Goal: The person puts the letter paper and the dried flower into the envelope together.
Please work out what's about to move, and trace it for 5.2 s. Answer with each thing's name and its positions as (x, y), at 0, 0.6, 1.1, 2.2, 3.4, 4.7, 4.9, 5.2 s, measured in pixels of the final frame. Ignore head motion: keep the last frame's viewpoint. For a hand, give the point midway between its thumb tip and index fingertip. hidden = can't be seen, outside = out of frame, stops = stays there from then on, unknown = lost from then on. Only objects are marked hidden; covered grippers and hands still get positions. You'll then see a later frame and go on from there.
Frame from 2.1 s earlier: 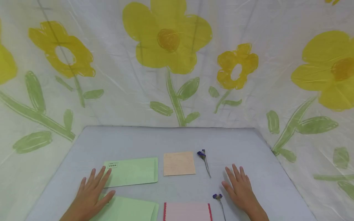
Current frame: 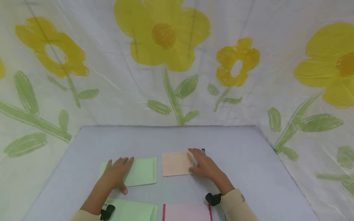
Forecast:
peach letter paper: (178, 163) (177, 165) (173, 167) (168, 172) (162, 172) (159, 172) stops
right hand: (187, 159) (187, 158) (183, 163) (176, 163) (171, 162) (164, 163) (162, 164) (161, 164)

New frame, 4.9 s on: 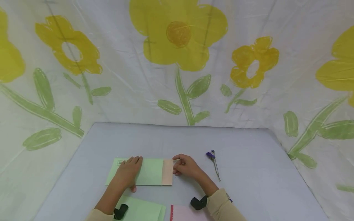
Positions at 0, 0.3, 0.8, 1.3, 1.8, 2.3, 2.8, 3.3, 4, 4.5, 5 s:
purple dried flower: (213, 161) (213, 161) (213, 161) (213, 161) (213, 161) (213, 161) (212, 163) (211, 164) (196, 166) (187, 161) (179, 167)
right hand: (171, 164) (169, 164) (165, 164) (164, 165) (163, 164) (163, 164) (201, 152) (206, 156) (201, 158) (194, 162) (187, 165)

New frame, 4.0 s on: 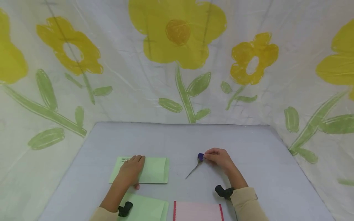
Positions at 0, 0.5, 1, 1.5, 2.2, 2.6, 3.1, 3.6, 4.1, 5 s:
purple dried flower: (197, 163) (189, 158) (181, 164) (175, 165) (172, 167) (171, 167) (167, 168) (166, 167) (166, 169) (168, 174)
right hand: (203, 155) (196, 159) (188, 163) (180, 166) (177, 166) (175, 167) (169, 166) (166, 166) (164, 166) (167, 169)

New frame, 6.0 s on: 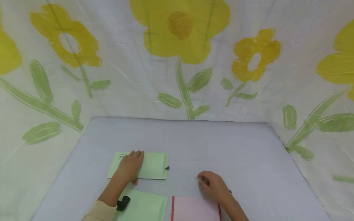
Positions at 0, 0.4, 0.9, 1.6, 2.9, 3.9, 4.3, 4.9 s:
pink letter paper with red border: (195, 209) (195, 209) (194, 208) (192, 198) (190, 206) (185, 210) stops
left hand: (137, 168) (139, 176) (148, 207) stops
right hand: (196, 179) (201, 203) (205, 210) (200, 193) (195, 204) (187, 210) stops

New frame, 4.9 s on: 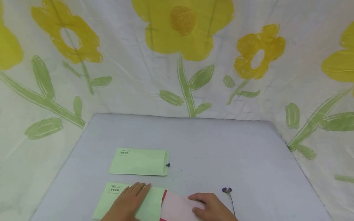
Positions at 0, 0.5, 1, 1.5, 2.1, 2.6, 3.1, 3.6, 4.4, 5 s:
pink letter paper with red border: (183, 209) (179, 208) (179, 208) (177, 207) (173, 206) (173, 206) (171, 206) (169, 205) (166, 204) (163, 205)
right hand: (187, 207) (181, 203) (191, 196) (193, 201) (189, 197) (187, 197) (180, 200) (175, 198) (168, 196) (161, 196)

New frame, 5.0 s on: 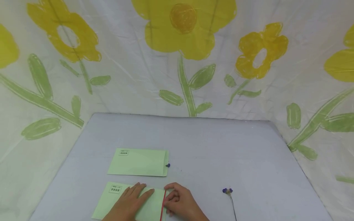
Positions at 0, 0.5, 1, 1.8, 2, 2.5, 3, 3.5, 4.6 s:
purple dried flower: (232, 199) (232, 199) (232, 199) (232, 199) (232, 199) (232, 199) (229, 201) (226, 203) (197, 197)
left hand: (151, 207) (151, 207) (151, 207) (150, 205) (151, 206) (149, 205) (145, 205) (144, 205) (149, 206)
right hand: (161, 197) (158, 198) (155, 199) (157, 194) (157, 194) (157, 193) (213, 181) (219, 192) (204, 190)

